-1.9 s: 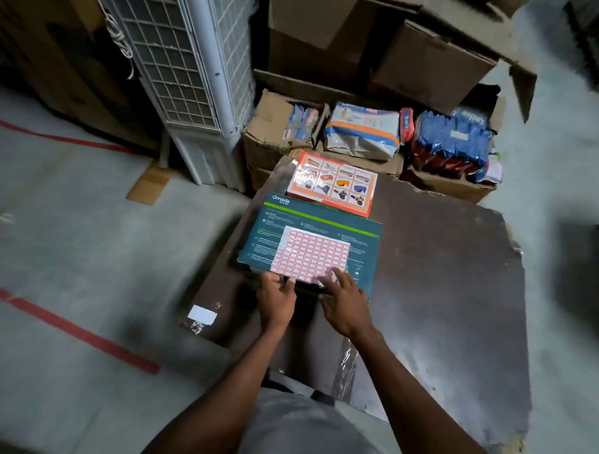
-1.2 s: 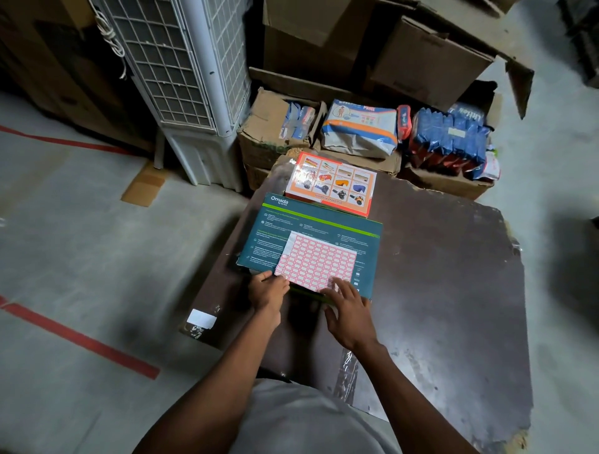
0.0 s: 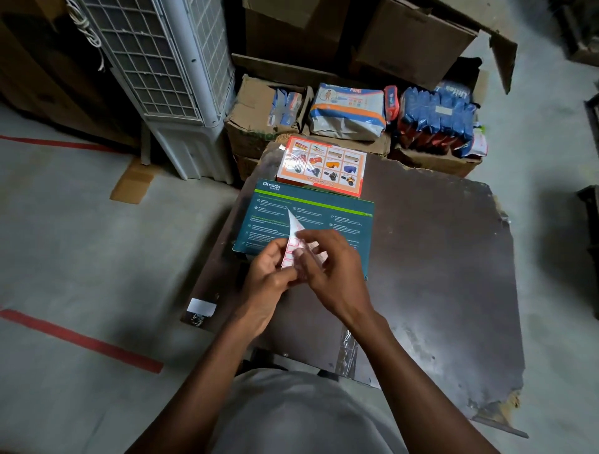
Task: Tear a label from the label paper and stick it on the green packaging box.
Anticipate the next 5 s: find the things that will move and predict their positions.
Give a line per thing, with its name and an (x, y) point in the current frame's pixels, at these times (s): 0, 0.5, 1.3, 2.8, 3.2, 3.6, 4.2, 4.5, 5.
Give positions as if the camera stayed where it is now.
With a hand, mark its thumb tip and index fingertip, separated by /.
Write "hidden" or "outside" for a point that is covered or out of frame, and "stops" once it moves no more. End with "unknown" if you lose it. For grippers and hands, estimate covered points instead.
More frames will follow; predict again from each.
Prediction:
red and white label sheet: (298, 246) (297, 262) (307, 278) (284, 313) stops
green Omada packaging box: (305, 226) (305, 226) (305, 226) (305, 226) (305, 226) (306, 228) (301, 232) (293, 238) (292, 212)
small red and white label: hidden hidden hidden (307, 291) (311, 296) (314, 289) (321, 274) (328, 265) (323, 224)
left hand: (303, 269)/(306, 242) (296, 249)/(303, 245) (296, 259)/(304, 228) (257, 320)/(259, 302) (257, 310)/(259, 297) (246, 234)/(251, 248) (252, 241)/(253, 249) (242, 247)/(232, 252) (259, 231)/(224, 211)
right hand: (302, 250)/(299, 236) (306, 248)/(306, 242) (311, 248)/(309, 252) (314, 292)/(311, 299) (312, 293)/(312, 303) (315, 287)/(316, 297) (327, 272)/(329, 283) (331, 263)/(334, 274) (331, 225)/(327, 232)

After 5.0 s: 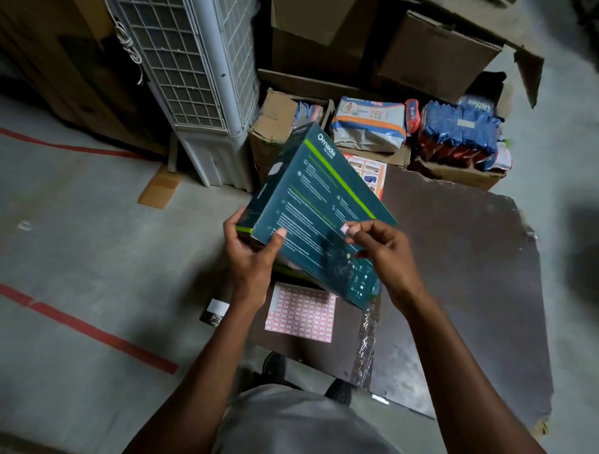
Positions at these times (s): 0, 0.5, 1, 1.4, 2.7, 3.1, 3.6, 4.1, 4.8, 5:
green Omada packaging box: (316, 215) (346, 225) (366, 229) (375, 233) (375, 233) (374, 235) (374, 236) (374, 237) (367, 233) (362, 234)
small red and white label: (344, 228) (349, 222) (369, 236) (382, 230) (377, 218) (378, 219) (379, 218) (377, 219) (367, 214) (362, 216)
left hand: (282, 233)/(251, 214) (325, 248)/(299, 205) (356, 248)/(330, 199) (362, 236)/(364, 195) (362, 237)/(365, 203) (362, 238)/(366, 206) (366, 240)/(371, 207) (364, 235)/(365, 204) (356, 232)/(358, 199) (354, 232)/(354, 198)
right hand: (352, 229)/(348, 236) (359, 220)/(357, 212) (378, 237)/(377, 230) (388, 233)/(385, 237) (379, 218)/(378, 229) (383, 219)/(380, 231) (379, 219)/(384, 237) (376, 229)/(373, 249) (370, 226)/(364, 246) (381, 244)/(385, 252)

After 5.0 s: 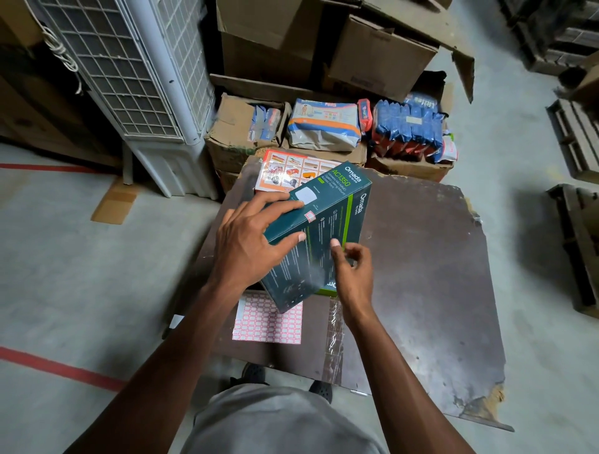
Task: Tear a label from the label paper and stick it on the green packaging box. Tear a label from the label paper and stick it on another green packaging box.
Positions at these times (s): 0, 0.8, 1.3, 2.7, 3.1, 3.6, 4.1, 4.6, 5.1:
red and white label sheet: (268, 321) (268, 321) (268, 321) (268, 321) (268, 321) (268, 321) (271, 317) (253, 316) (264, 285)
green Omada packaging box: (311, 234) (277, 239) (293, 240) stops
small red and white label: (310, 216) (229, 208) (220, 224) (233, 230) stops
left hand: (302, 233)/(298, 200) (231, 224)/(218, 198) (226, 238)/(227, 228) (239, 306)/(237, 307) (262, 329)/(239, 312) (254, 334)/(231, 321) (243, 329)/(238, 323) (243, 314)/(246, 310) (258, 279)/(263, 275)
right hand: (334, 242)/(339, 249) (309, 274)/(303, 281) (348, 260)/(344, 262) (344, 279)/(352, 262) (323, 299)/(325, 275) (305, 296)/(307, 280) (298, 309)/(297, 298) (271, 306)/(263, 304) (274, 277)/(268, 276)

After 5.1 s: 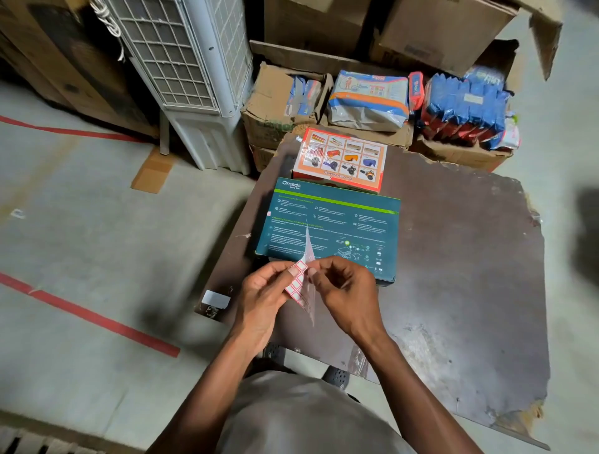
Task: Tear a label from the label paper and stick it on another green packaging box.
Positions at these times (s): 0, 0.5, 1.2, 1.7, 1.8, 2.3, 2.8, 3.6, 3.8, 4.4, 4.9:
red and white label sheet: (302, 278) (313, 283) (314, 317) (317, 327) stops
green Omada packaging box: (329, 228) (329, 228) (329, 228) (329, 228) (329, 228) (331, 229) (348, 205) (358, 206) (347, 209) (337, 227) (340, 227)
small red and white label: hidden hidden (321, 278) (362, 267) (380, 260) (403, 255) (459, 208) (418, 218) (400, 221) (360, 206) (356, 211)
left hand: (298, 272)/(302, 267) (304, 273)/(307, 271) (294, 305)/(298, 301) (286, 301)/(277, 283) (285, 286)/(281, 267) (286, 232)/(276, 239) (295, 246)/(290, 248) (382, 167)/(312, 126) (350, 186)/(299, 144) (346, 203)/(307, 154) (350, 202)/(313, 149)
right hand: (313, 271)/(308, 269) (317, 273)/(313, 274) (328, 283)/(323, 288) (364, 269)/(363, 277) (378, 260)/(379, 268) (379, 258)/(398, 259) (406, 210)/(450, 210) (348, 252)/(413, 219) (351, 252)/(396, 225) (368, 207)/(363, 214) (360, 209)/(360, 214)

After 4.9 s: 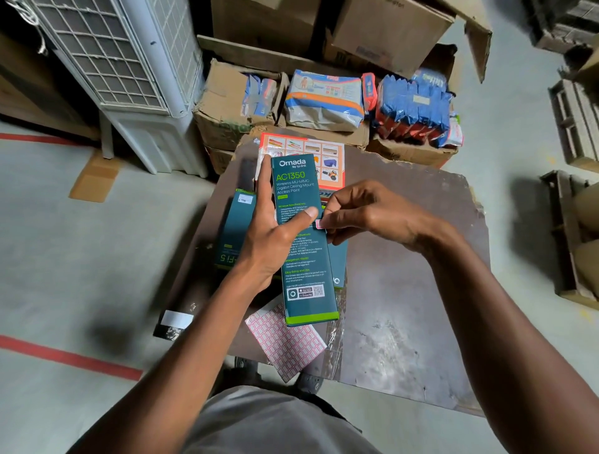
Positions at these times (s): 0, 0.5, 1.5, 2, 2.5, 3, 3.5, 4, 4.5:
small red and white label: (318, 224) (317, 227) (317, 218) (317, 214) (315, 211) (317, 212) (319, 213) (318, 212) (322, 215)
left hand: (312, 214)/(270, 160) (312, 220)/(271, 163) (316, 220)/(274, 155) (314, 213)/(273, 154) (312, 212)/(271, 152) (313, 212)/(270, 155) (304, 205)/(268, 158) (303, 204)/(264, 156) (292, 194)/(268, 158)
right hand: (323, 222)/(323, 228) (321, 226)/(326, 232) (338, 238)/(352, 199) (321, 239)/(331, 213) (315, 239)/(324, 212) (310, 236)/(324, 204) (297, 251)/(318, 209) (298, 247)/(324, 209) (277, 261)/(331, 199)

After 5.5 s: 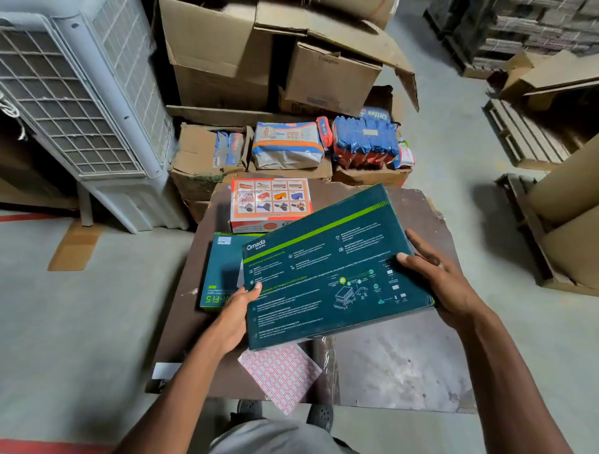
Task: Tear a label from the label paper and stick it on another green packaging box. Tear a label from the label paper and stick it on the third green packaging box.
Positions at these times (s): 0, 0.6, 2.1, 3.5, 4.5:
red and white label sheet: (281, 374) (281, 374) (281, 374) (277, 366) (270, 324)
green Omada packaging box: (334, 269) (395, 264) (428, 263) (403, 269) (403, 269)
small red and white label: hidden (323, 262) (371, 262) (357, 264) (357, 264)
left hand: (264, 285)/(271, 285) (332, 270)/(329, 258) (384, 271)/(361, 256) (247, 365)/(241, 351) (260, 321)/(264, 321)
right hand: (399, 257)/(405, 229) (457, 268)/(448, 261) (463, 266)/(469, 266) (285, 351)/(283, 350) (274, 321)/(268, 319)

